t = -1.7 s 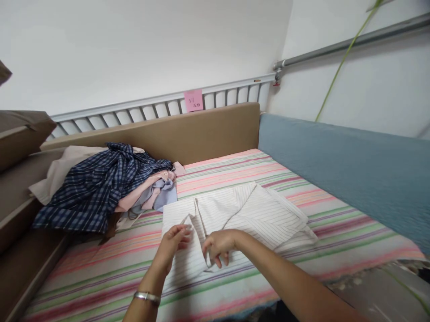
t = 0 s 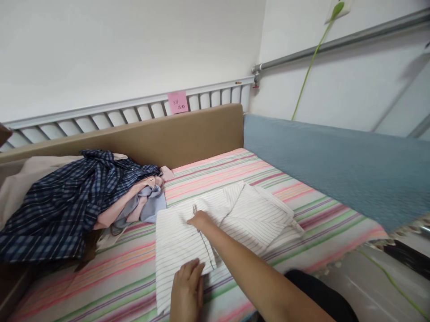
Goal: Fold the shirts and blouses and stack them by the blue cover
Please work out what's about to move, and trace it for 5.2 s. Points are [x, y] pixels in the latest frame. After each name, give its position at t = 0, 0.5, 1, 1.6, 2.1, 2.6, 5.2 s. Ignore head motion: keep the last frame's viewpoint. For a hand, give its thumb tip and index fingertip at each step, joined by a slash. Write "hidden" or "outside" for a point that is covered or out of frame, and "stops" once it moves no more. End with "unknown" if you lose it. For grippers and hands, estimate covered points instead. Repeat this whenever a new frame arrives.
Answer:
white pinstriped shirt: [220, 229] [221, 227] [221, 227] [220, 230] [227, 230] [227, 227] [206, 238]
left hand: [200, 274]/[205, 264] [209, 264]/[214, 253] [189, 260]/[187, 242] [188, 253]/[184, 237] [211, 222]/[202, 212] [207, 206]/[199, 200] [159, 238]/[156, 238]
right hand: [187, 223]/[193, 220] [193, 208]/[194, 208] [183, 227]/[183, 210] [225, 208]/[222, 199] unknown

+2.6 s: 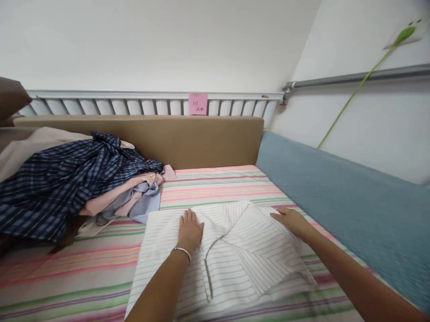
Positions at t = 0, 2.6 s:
white pinstriped shirt: [218, 250] [191, 259]
left hand: [202, 219]/[194, 210] [141, 242]/[138, 241]
right hand: [272, 212]/[277, 219] [235, 314]/[231, 308]

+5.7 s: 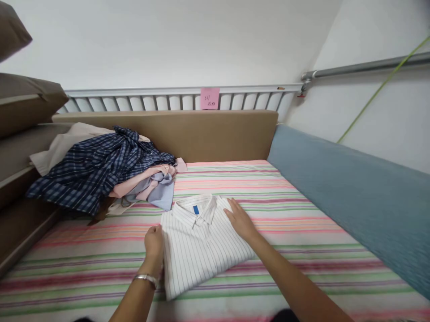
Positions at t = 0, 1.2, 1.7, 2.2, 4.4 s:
white pinstriped shirt: [202, 240] [201, 243] [204, 242] [205, 248] [338, 211]
right hand: [225, 211]/[226, 201] [218, 200]/[221, 203] [250, 236]/[249, 236] [244, 236]/[243, 223] [337, 222]/[332, 221]

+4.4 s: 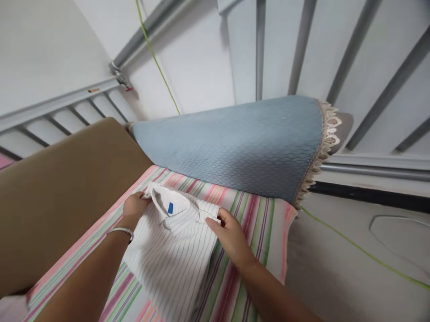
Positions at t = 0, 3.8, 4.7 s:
white pinstriped shirt: [172, 250] [184, 224] [184, 224]
right hand: [207, 218]/[206, 216] outside outside

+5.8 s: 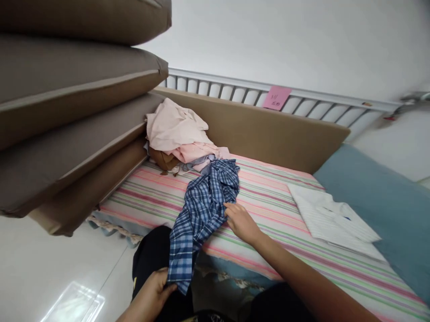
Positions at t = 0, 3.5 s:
blue plaid shirt: [205, 206] [253, 192]
left hand: [180, 284]/[187, 289] [258, 151]/[257, 144]
right hand: [230, 217]/[224, 215] [295, 212]/[288, 207]

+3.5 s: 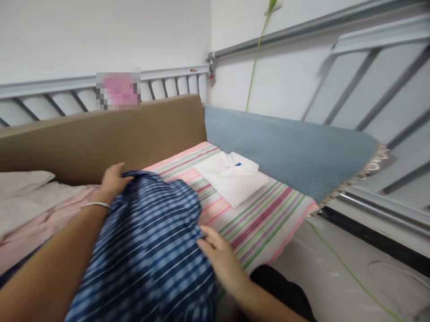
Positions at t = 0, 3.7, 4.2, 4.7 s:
blue plaid shirt: [148, 250] outside outside outside
left hand: [132, 174]/[127, 165] outside unknown
right hand: [197, 241]/[193, 229] [234, 274]/[235, 272] [233, 283]/[233, 282] [228, 285]/[226, 278]

